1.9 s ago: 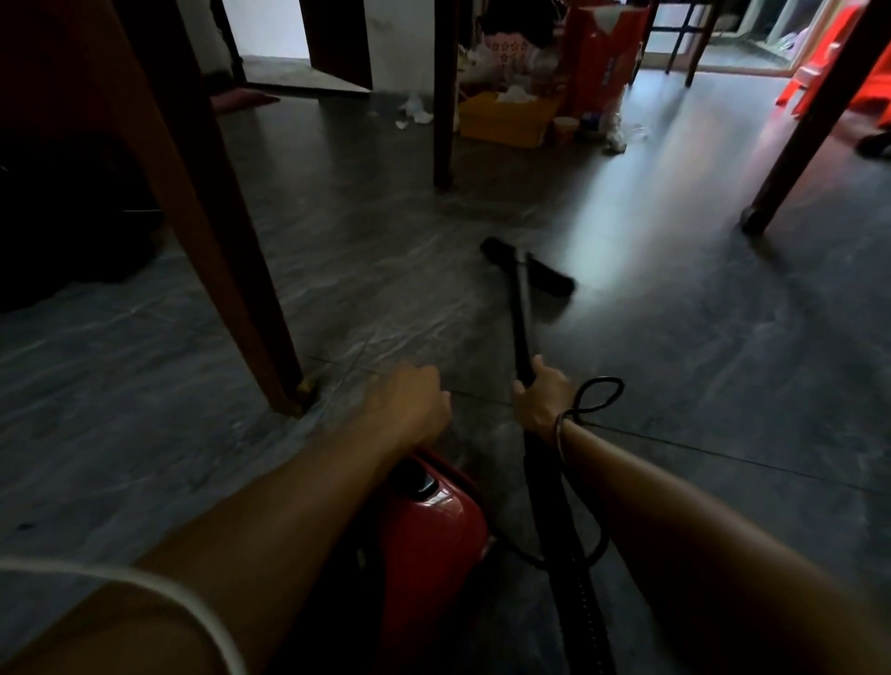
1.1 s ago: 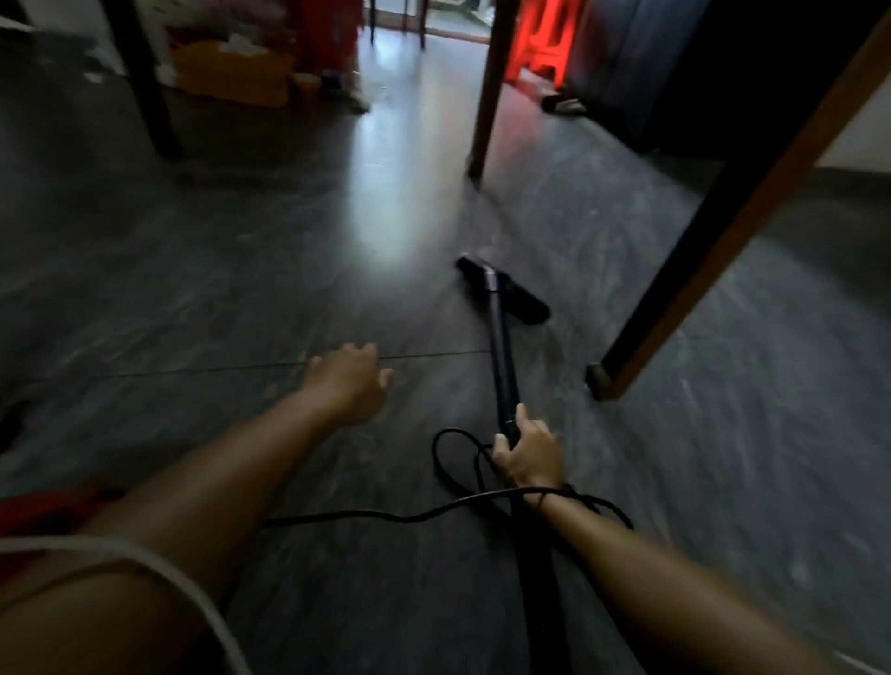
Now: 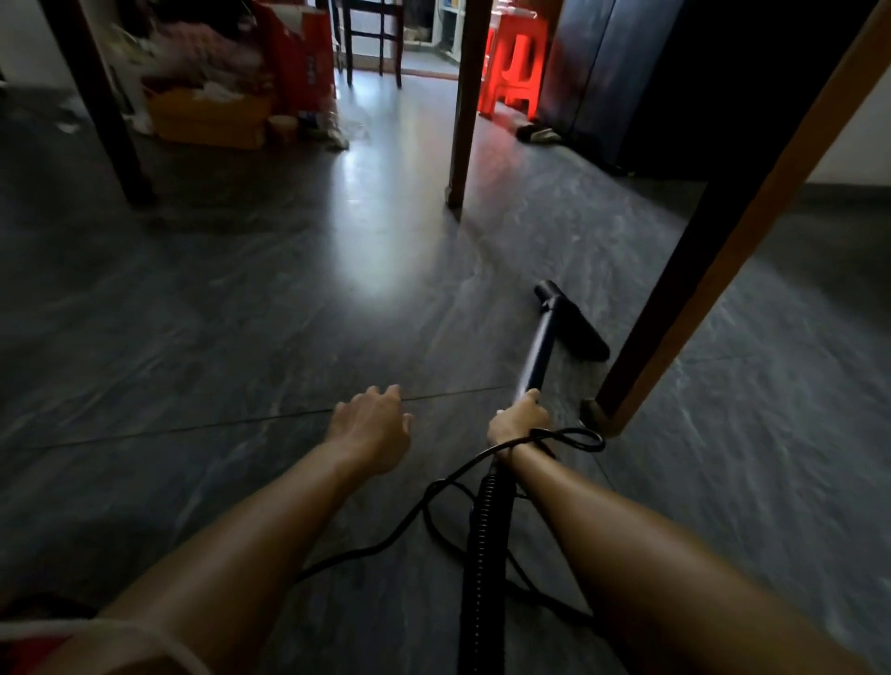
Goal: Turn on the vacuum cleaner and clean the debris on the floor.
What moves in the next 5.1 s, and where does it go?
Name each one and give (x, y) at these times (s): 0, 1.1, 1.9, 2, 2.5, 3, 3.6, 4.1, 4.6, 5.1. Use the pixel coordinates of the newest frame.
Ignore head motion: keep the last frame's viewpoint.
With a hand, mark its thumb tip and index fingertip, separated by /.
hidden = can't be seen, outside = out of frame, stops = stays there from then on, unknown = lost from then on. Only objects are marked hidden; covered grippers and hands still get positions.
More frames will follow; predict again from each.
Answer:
black vacuum wand with floor nozzle and hose: (536, 362) (237, 324) (115, 349) (130, 345) (328, 300) (454, 308) (355, 372) (267, 432) (246, 445) (231, 496)
black power cord with plug: (494, 452) (346, 362) (271, 375) (266, 380) (382, 358) (444, 396) (460, 428) (392, 480) (408, 511) (463, 592)
left hand: (410, 409)/(395, 390) (245, 364)/(228, 352) (130, 424)/(138, 429) (142, 426)/(150, 428) (222, 382)/(206, 371) (298, 365)/(278, 344) (287, 435)/(276, 403) (148, 493)/(138, 459) (26, 519)/(37, 502) outside
right hand: (502, 391)/(521, 401) (254, 378)/(277, 342) (165, 392)/(168, 383) (174, 387)/(175, 376) (323, 355)/(324, 349) (438, 357)/(447, 349) (382, 435)/(400, 384) (269, 512)/(310, 441) (268, 545)/(288, 459) (277, 647)/(292, 535)

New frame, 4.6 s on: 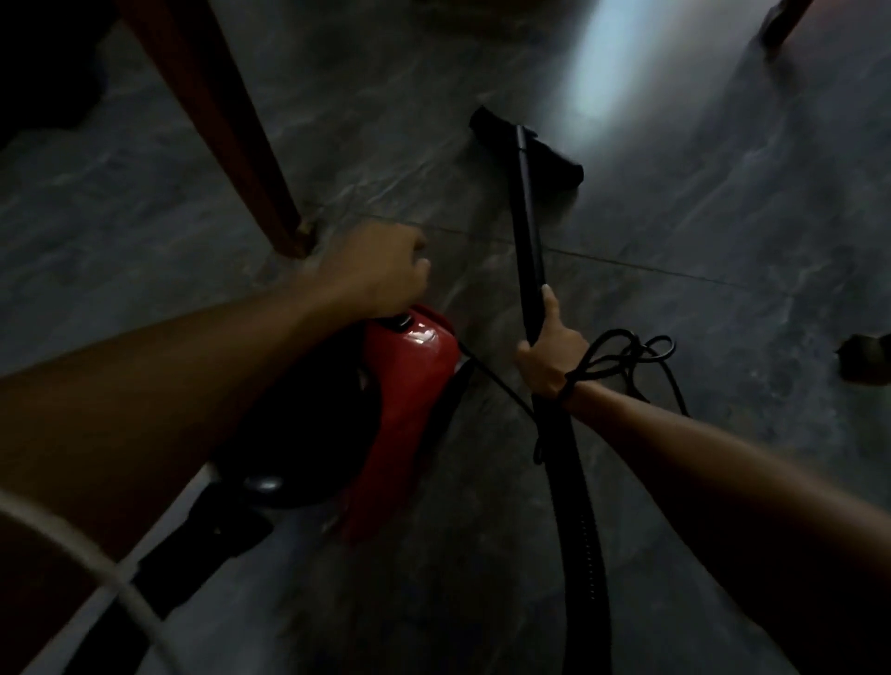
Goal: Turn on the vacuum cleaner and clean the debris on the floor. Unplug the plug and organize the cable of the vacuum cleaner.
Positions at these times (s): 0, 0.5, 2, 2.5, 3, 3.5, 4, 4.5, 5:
black vacuum wand with floor nozzle and hose: (529, 257) (527, 298) (552, 318) stops
black power cord with plug: (606, 363) (642, 440) (625, 440) (625, 440) (625, 440) (655, 465) (663, 491) (738, 498) outside
left hand: (428, 255)/(420, 247) (410, 350)/(375, 315) outside/(886, 571) outside outside/(889, 644) outside outside outside unknown
right hand: (525, 338)/(553, 280) (537, 403)/(562, 337) outside outside outside outside outside outside unknown

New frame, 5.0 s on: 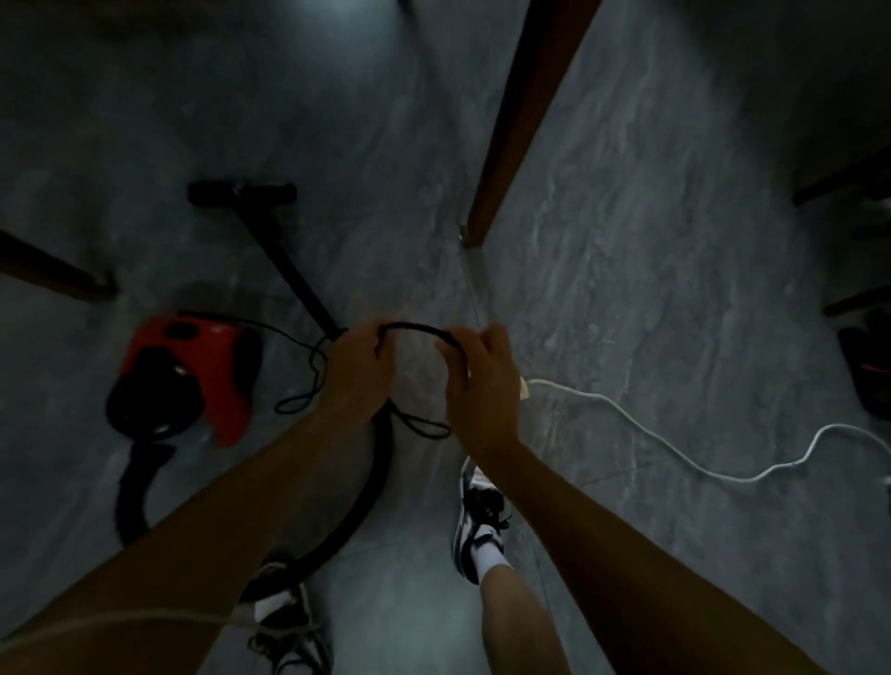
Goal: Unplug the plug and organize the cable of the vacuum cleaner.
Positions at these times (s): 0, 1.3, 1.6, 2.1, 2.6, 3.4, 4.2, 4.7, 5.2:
black power cord with plug: (411, 328) hidden hidden hidden hidden hidden outside hidden hidden

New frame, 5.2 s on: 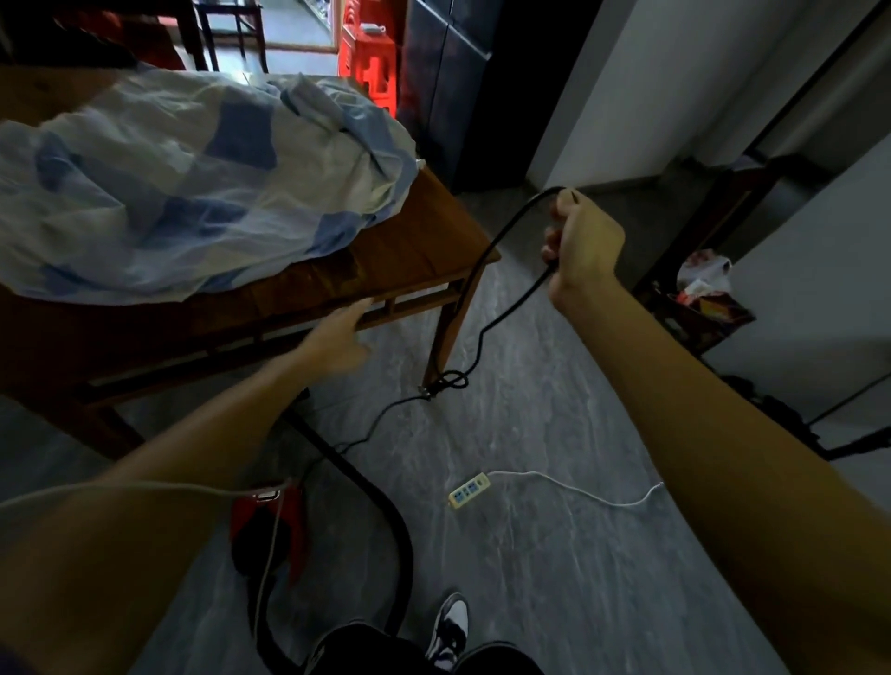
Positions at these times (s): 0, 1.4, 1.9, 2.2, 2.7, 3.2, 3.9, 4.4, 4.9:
black power cord with plug: (480, 292) (577, 241) (586, 228) (609, 250) (578, 241) (621, 244) (499, 322) (429, 326) (367, 383)
left hand: (381, 344)/(379, 305) (553, 242)/(538, 266) (493, 331)/(495, 340) (418, 354)/(421, 369) (548, 301)/(533, 242) (538, 323)/(520, 348) (502, 315)/(501, 309) (423, 340)/(410, 336) (401, 285)/(401, 288)
right hand: (560, 209)/(558, 207) (602, 207)/(594, 217) (650, 181)/(632, 183) (703, 202)/(691, 204) (626, 203)/(609, 205) (718, 179)/(706, 178) (485, 335)/(491, 273) (411, 354)/(409, 333) (328, 345)/(353, 356)

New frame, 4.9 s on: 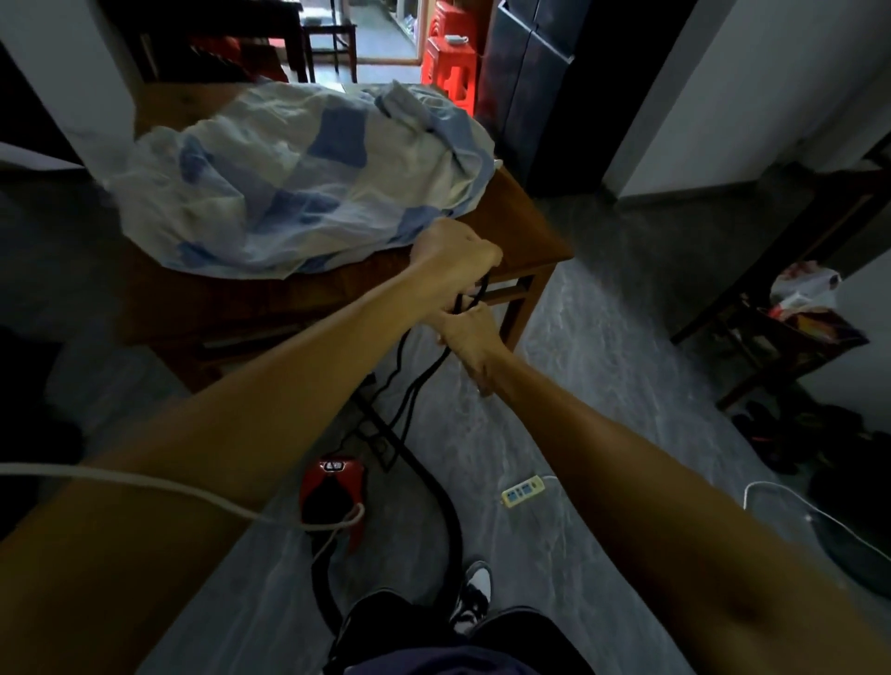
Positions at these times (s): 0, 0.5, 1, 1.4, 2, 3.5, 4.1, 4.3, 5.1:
black power cord with plug: (448, 348) (423, 325) (446, 299) (484, 334) (396, 384) (398, 392) (358, 437) (371, 454) (364, 491)
left hand: (486, 259)/(486, 262) (441, 191)/(431, 199) (451, 355)/(440, 346) (399, 386)/(405, 382) (386, 390)/(386, 386) (385, 418)/(378, 411) (357, 433)/(350, 436) (371, 448)/(369, 445) (337, 509)/(343, 494)
right hand: (415, 313)/(438, 321) (425, 277)/(426, 301) (452, 258)/(440, 283) (530, 297)/(526, 304) (377, 397)/(391, 380) (401, 369)/(394, 377) (425, 430)/(422, 452) (381, 433)/(378, 456) (371, 474)/(371, 475)

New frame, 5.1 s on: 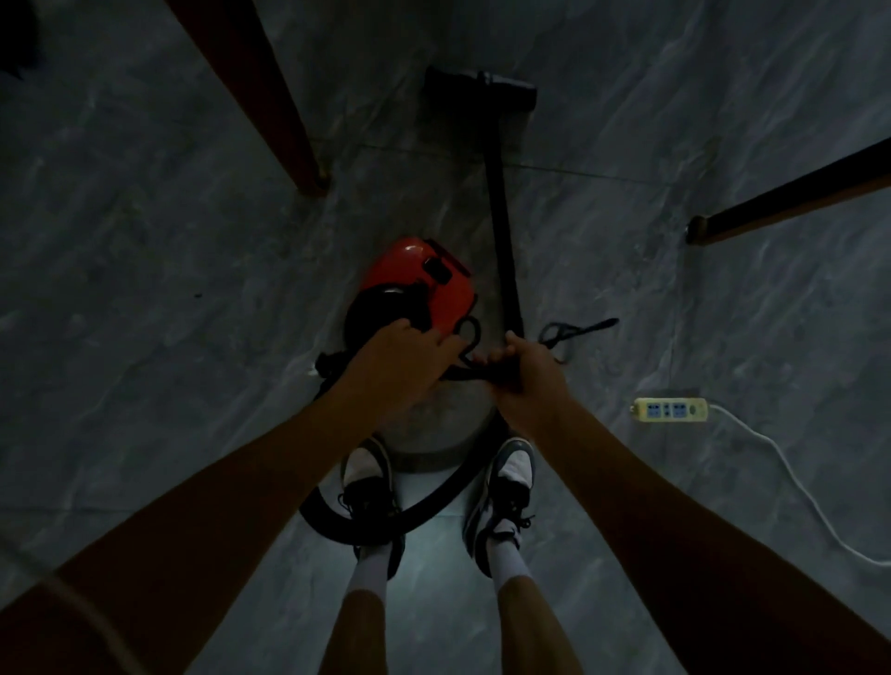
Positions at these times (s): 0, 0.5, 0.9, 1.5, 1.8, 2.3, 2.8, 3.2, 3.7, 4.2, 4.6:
black power cord with plug: (480, 370) (518, 390) (481, 377) (467, 344) (463, 367) (499, 389) (502, 367) (507, 339) (500, 363) (454, 359) (457, 347)
left hand: (416, 381)/(437, 356) (443, 381)/(466, 375) (447, 371)/(459, 359) (372, 367)/(366, 302) (375, 351)/(361, 312) (414, 350)/(421, 291) (394, 337)/(389, 298) (412, 309)/(400, 290) (412, 310)/(401, 281) (370, 303)/(370, 293) (370, 310)/(370, 305)
right hand: (504, 338)/(509, 347) (557, 350)/(526, 368) (464, 386)/(451, 340) (461, 357)/(462, 347) (456, 378)/(462, 366) (438, 364)/(436, 348) (415, 348)/(419, 314) (424, 347)/(408, 315) (403, 353)/(406, 337) (381, 337)/(386, 333) (383, 346)/(384, 327)

